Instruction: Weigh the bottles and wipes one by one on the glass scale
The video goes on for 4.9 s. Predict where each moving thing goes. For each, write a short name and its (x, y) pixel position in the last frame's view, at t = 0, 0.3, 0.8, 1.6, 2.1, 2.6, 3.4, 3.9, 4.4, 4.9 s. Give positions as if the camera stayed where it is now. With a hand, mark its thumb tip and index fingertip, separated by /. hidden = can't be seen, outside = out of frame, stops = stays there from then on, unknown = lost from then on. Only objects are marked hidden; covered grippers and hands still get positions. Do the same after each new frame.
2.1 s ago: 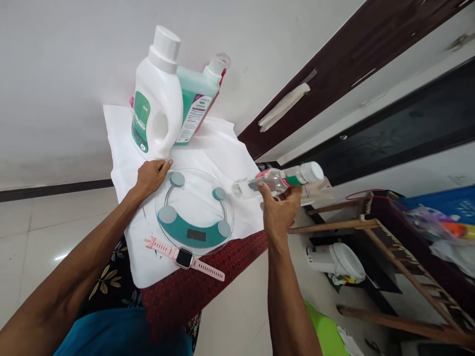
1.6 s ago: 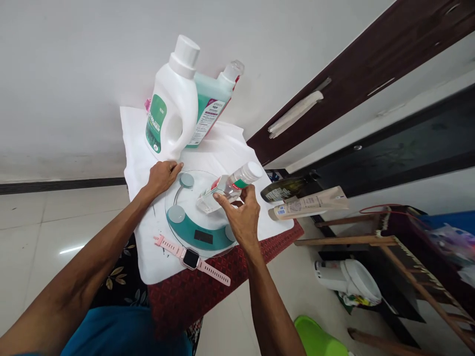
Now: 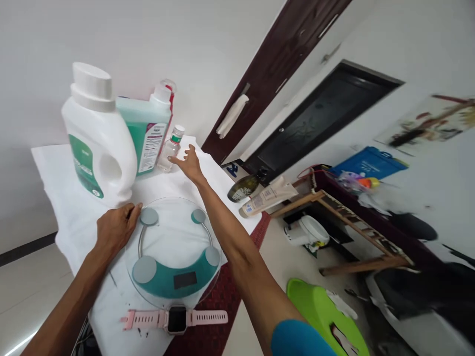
beige squeeze tube: (267, 198) (267, 198) (268, 195) (209, 199) (204, 200) (196, 158) (170, 149) stops
dark olive pump bottle: (245, 187) (245, 187) (245, 187) (245, 187) (245, 187) (245, 187) (245, 187) (246, 188) (227, 197) (190, 214)
right hand: (170, 157)/(188, 148) (244, 190)/(266, 181) (261, 194)/(270, 194) (200, 205)/(204, 207) (197, 227)/(206, 210) (187, 174)/(188, 176) (198, 179)/(212, 167) (243, 179)/(256, 180) unknown

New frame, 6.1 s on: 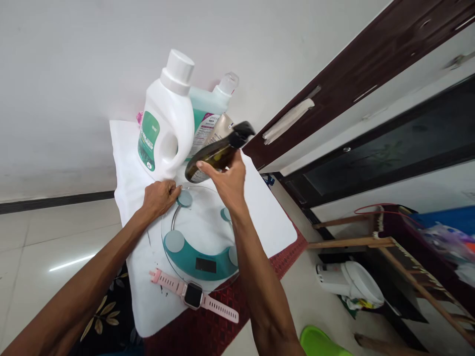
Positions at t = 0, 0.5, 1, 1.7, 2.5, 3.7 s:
dark olive pump bottle: (215, 156) (199, 151) (193, 153) stops
white detergent jug with green label: (166, 122) (166, 122) (166, 122) (163, 125) (252, 213) (276, 205)
left hand: (179, 188)/(170, 197) (178, 188)/(169, 198) (176, 186)/(168, 196) (162, 196)/(160, 208) (162, 197)/(159, 208) (164, 194)/(156, 205)
right hand: (198, 163)/(217, 151) (183, 151)/(200, 145) (191, 152)/(199, 148) (164, 113)/(172, 133) (273, 222)/(273, 251) (292, 212)/(285, 235)

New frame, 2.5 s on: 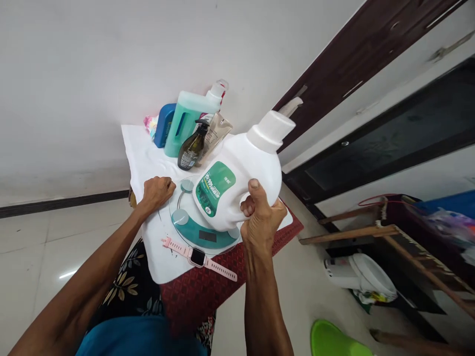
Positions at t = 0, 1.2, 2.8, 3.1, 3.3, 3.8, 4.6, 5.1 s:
beige squeeze tube: (216, 133) (216, 133) (216, 133) (219, 131) (223, 137) (253, 175) (251, 181) (286, 162)
white detergent jug with green label: (239, 178) (257, 175) (318, 195) stops
right hand: (251, 179)/(256, 205) (269, 177)/(267, 198) (219, 139)/(231, 138) (214, 130)/(216, 135) (225, 131)/(225, 136) (251, 168)/(250, 178) (239, 192)/(243, 192) (283, 164)/(283, 168)

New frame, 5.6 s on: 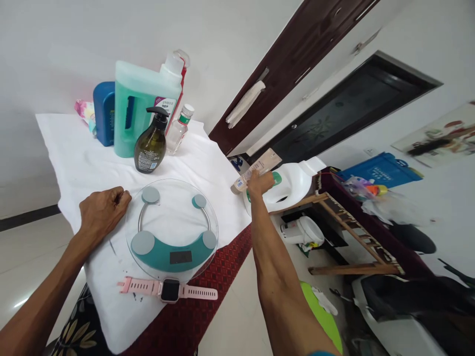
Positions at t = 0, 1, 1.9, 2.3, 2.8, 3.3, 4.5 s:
dark olive pump bottle: (151, 145) hidden (192, 196) (193, 197) (193, 188) (242, 161) (241, 165)

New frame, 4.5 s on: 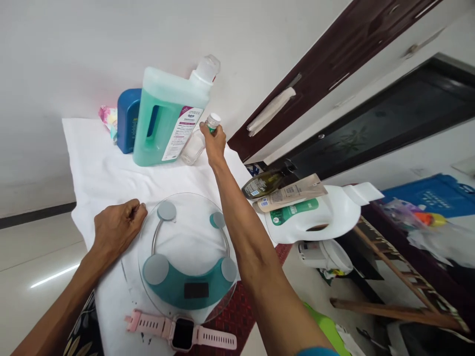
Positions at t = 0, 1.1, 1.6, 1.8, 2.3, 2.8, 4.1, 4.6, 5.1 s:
small clear bottle with white cap: hidden (227, 240) (224, 233) (225, 231) (295, 227) (284, 214) (294, 215) stops
translucent jug of green detergent: (171, 116) (171, 116) (171, 116) (171, 116) (171, 116) (171, 116) hidden (212, 126) (258, 255)

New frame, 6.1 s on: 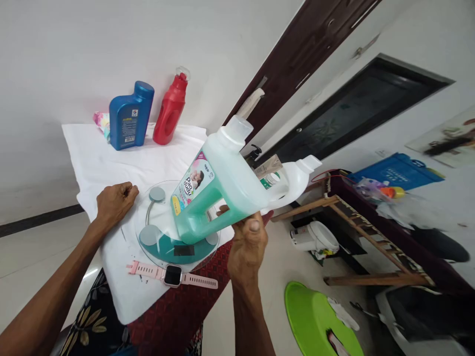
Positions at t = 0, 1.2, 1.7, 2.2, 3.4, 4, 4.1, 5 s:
translucent jug of green detergent: (217, 188) (226, 151) (228, 138) stops
red OMO detergent jug: (170, 110) (170, 110) (170, 110) hidden (218, 173) (209, 194) (205, 194) (196, 182)
left hand: (135, 189)/(126, 200) (136, 188)/(129, 199) (137, 190)/(128, 200) (137, 189)/(130, 199) (135, 189)/(129, 200) (135, 188)/(129, 199) (136, 187)/(128, 199) (234, 228)/(223, 226)
right hand: (250, 218)/(231, 214) (235, 139)/(226, 149) (201, 137)/(218, 130) unknown

